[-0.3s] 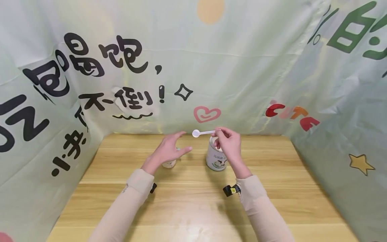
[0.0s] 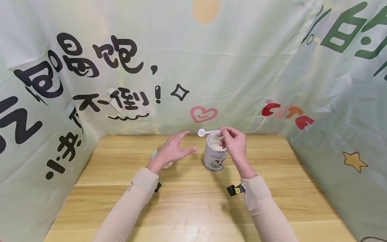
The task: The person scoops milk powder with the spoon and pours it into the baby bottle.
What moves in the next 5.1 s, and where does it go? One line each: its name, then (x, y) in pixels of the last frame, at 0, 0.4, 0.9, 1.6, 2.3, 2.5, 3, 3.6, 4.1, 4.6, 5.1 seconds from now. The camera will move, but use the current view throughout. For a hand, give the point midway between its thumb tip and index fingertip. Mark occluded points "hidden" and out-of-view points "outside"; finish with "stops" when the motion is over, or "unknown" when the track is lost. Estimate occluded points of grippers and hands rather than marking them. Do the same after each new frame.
white plastic measuring spoon: (209, 132) (216, 134) (223, 139) (222, 142) (219, 145) (219, 146) (218, 145) (219, 145) (221, 142) (221, 141) (223, 140)
left hand: (196, 139) (204, 139) (212, 141) (216, 142) stops
right hand: (224, 129) (231, 131) (237, 134) (232, 138) (224, 143) (224, 144) (223, 145) (224, 144) (230, 139) (234, 137) (237, 135)

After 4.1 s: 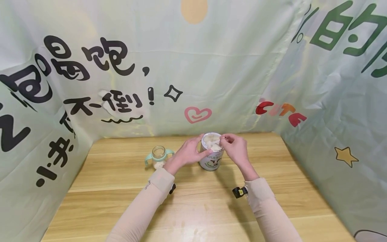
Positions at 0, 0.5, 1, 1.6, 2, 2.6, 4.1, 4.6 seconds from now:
white plastic measuring spoon: (215, 142) (216, 141) (217, 139) (211, 134) (202, 134) (192, 135) (166, 143) (165, 145)
left hand: (211, 142) (211, 142) (210, 142) (198, 137) (186, 135) (175, 139) (160, 149) (162, 152)
right hand: (224, 139) (229, 137) (231, 135) (226, 130) (217, 129) (206, 131) (175, 138) (174, 141)

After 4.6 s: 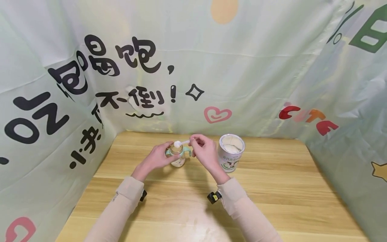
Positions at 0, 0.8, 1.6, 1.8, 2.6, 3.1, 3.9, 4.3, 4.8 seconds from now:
right hand: (192, 139) (193, 143) (195, 146) (195, 147) (196, 148) (196, 149) (196, 147) (197, 144) (203, 140)

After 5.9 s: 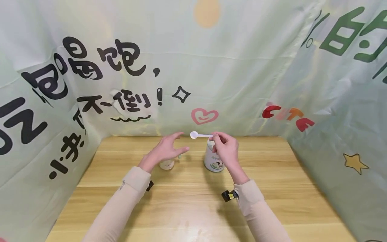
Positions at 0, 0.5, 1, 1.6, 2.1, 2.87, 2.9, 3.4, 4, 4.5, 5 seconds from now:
white plastic measuring spoon: (202, 136) (213, 135) (220, 136) (226, 138) (224, 142) (222, 143) (222, 143) (221, 145) stops
left hand: (189, 141) (198, 141) (206, 141) (214, 142) (217, 143) stops
right hand: (216, 134) (228, 134) (235, 136) (240, 139) (236, 141) (230, 142) (230, 142) (228, 145) (225, 146) (226, 145) (227, 143)

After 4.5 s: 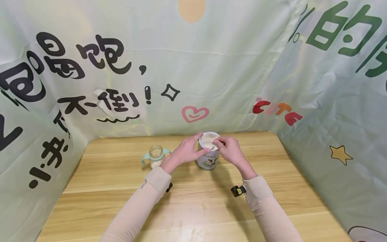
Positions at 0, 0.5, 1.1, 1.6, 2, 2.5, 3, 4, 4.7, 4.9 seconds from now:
white plastic measuring spoon: (211, 145) (212, 143) (213, 143) (214, 140) (215, 141) (215, 140) (216, 135) (197, 133) (183, 136) (177, 137)
left hand: (209, 141) (209, 141) (209, 141) (209, 141) (209, 141) (209, 141) (208, 141) (186, 137) (172, 143) (169, 144)
right hand: (217, 142) (218, 140) (220, 139) (225, 135) (228, 136) (230, 136) (231, 132) (211, 128) (195, 131) (191, 132)

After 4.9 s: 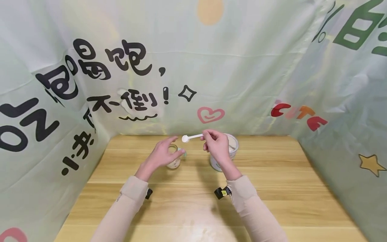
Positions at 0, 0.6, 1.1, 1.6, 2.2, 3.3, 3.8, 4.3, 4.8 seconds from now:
white plastic measuring spoon: (192, 137) (183, 140) (178, 144) stops
left hand: (184, 144) (177, 146) (175, 149) stops
right hand: (205, 133) (194, 136) (188, 140) (188, 143) (189, 146) stops

